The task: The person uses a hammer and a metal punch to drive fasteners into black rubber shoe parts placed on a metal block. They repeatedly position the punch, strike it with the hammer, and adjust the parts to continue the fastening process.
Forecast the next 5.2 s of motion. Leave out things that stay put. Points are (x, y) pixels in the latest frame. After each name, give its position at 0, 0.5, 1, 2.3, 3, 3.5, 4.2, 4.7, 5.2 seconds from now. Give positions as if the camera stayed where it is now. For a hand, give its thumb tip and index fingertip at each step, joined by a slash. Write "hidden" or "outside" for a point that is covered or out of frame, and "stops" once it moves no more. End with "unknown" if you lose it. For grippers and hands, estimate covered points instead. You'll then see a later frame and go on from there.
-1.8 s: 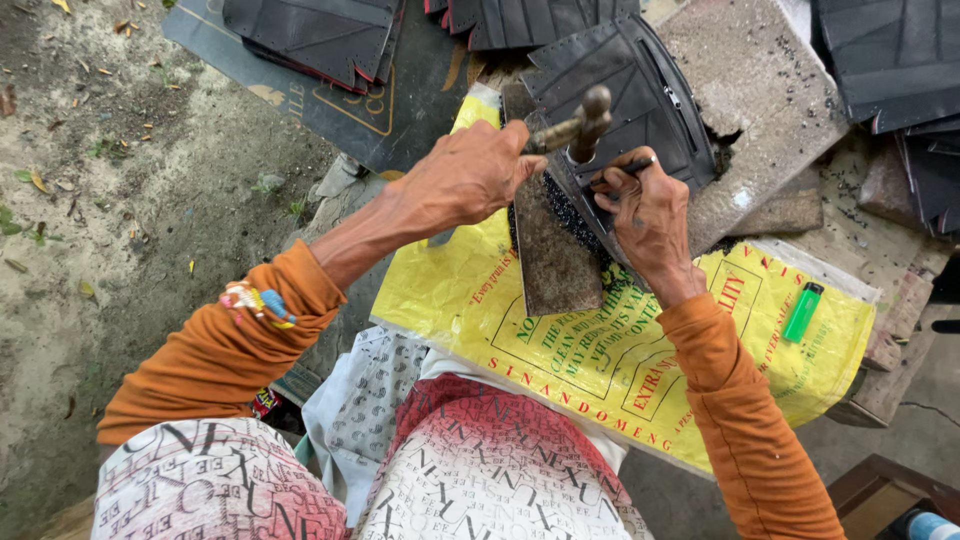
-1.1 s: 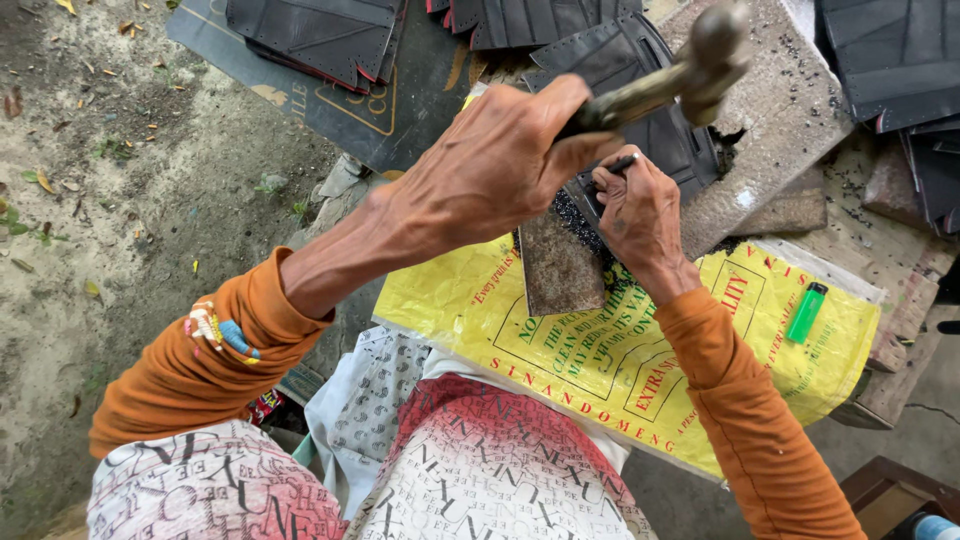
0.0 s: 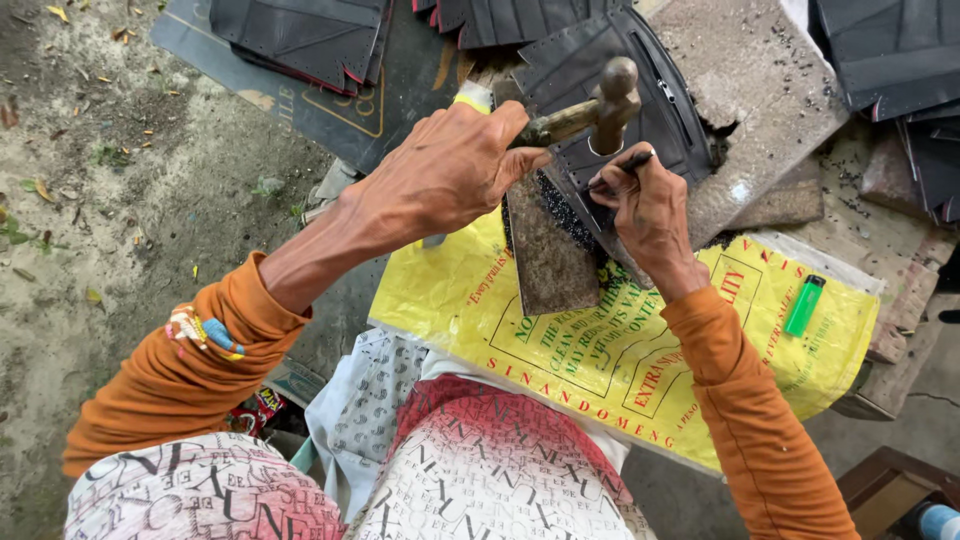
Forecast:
ball-peen hammer with wooden handle: (552, 127) (593, 116) (569, 142) (571, 129) (680, 43) (525, 70) (500, 29) (577, 95) (592, 98)
slim dark metal punch: (626, 165) (614, 171) (606, 176) (625, 179) (621, 173) (666, 185) (650, 136) (649, 136) (631, 155)
black patchwork panel with zipper: (618, 110) (620, 100) (619, 101) (618, 107) (673, 135) (630, 114) (605, 69) (611, 70) (616, 66)
left hand: (547, 158)/(503, 143) (592, 146)/(550, 126) (557, 169)/(513, 158) (562, 161)/(518, 152) (670, 104)/(642, 94) (548, 99)/(512, 93) (517, 73)/(507, 44) (574, 149)/(565, 119) (574, 153)/(562, 119)
right hand: (611, 164)/(612, 174) (603, 166)/(606, 180) (611, 174)/(608, 174) (605, 176)/(615, 186) (606, 179)/(611, 182) (680, 166)/(665, 178) (672, 121)/(652, 134) (669, 123)/(652, 134) (623, 146)/(619, 156)

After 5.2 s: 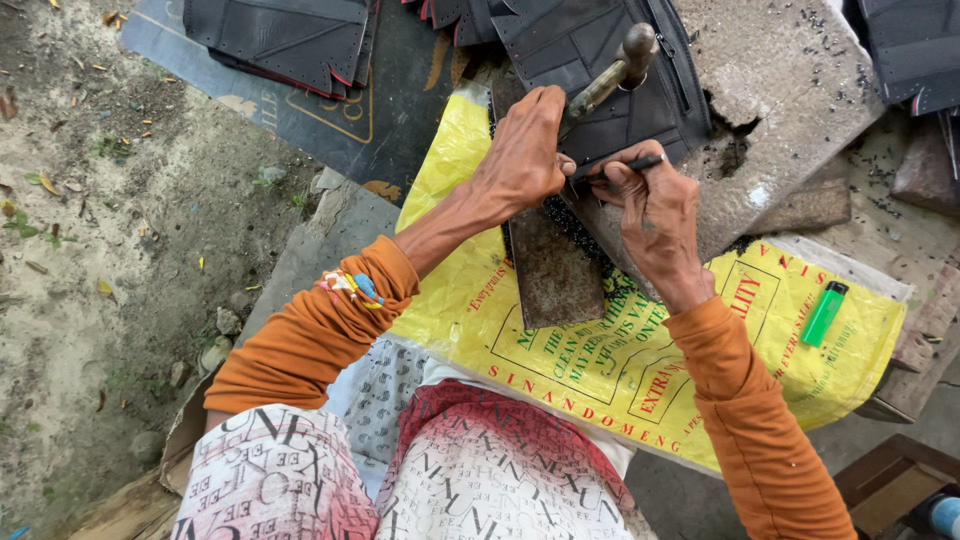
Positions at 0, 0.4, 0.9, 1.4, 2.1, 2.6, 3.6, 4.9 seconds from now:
ball-peen hammer with wooden handle: (582, 104) (508, 61) (495, 111) (598, 152) (636, 38) (528, 137) (528, 123) (527, 83)
slim dark metal punch: (622, 168) (618, 165) (613, 166) hidden hidden (622, 157) (599, 158) (632, 147)
black patchwork panel with zipper: (606, 72) (604, 86) (608, 93) (599, 76) (669, 125) (596, 65) (595, 75) (603, 71)
left hand: (565, 161)/(551, 128) (524, 103)/(491, 95) (518, 146)/(487, 128) (602, 175)/(557, 157) (633, 138)/(605, 99) (522, 162)/(487, 156) (528, 147)/(488, 137) (532, 119)/(527, 116)
right hand: (614, 159)/(610, 168) (605, 159)/(603, 173) (598, 159)/(602, 172) (602, 158)/(598, 166) (590, 161)/(595, 163) (606, 147)/(613, 164) (583, 152)/(588, 162) (632, 131)/(628, 145)

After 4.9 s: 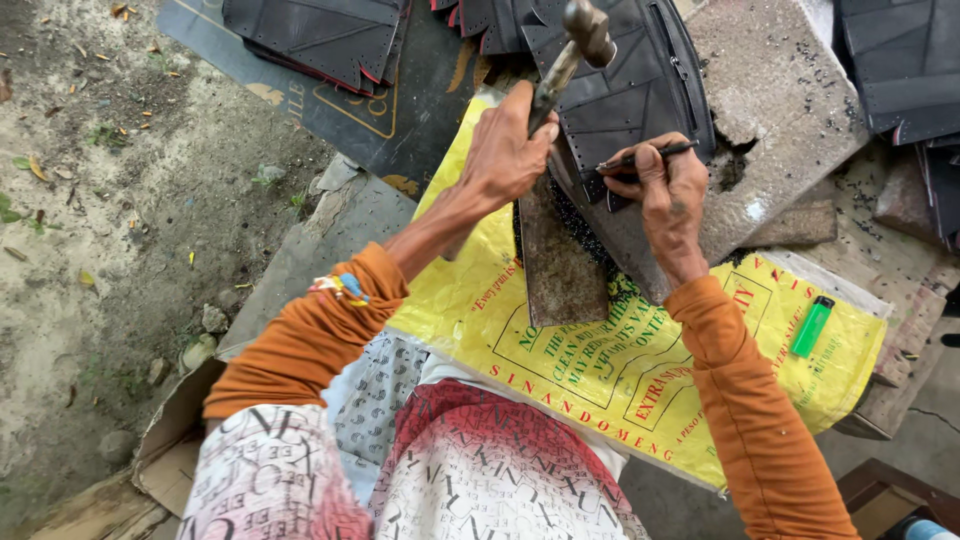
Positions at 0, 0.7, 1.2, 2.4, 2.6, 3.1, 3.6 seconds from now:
ball-peen hammer with wooden handle: (549, 89) (582, 89) (586, 92) (583, 152) (652, 43) (499, 151) (417, 156)
slim dark metal punch: (645, 156) (642, 152) (629, 155) (608, 158) (605, 158) (640, 146) (742, 164)
black patchwork panel with zipper: (622, 83) (634, 84) (634, 87) (621, 92) (658, 120) (625, 85) (636, 103)
left hand: (551, 123)/(546, 120) (568, 137)/(564, 112) (579, 141)/(567, 106) (596, 168)/(557, 140) (617, 109)/(601, 74) (500, 178)/(464, 188) (520, 146)/(516, 100)
right hand: (646, 140)/(640, 155) (634, 142)/(629, 155) (618, 150)/(615, 157) (594, 163)/(598, 159) (587, 163)/(596, 160) (637, 124)/(632, 149) (752, 148)/(724, 153)

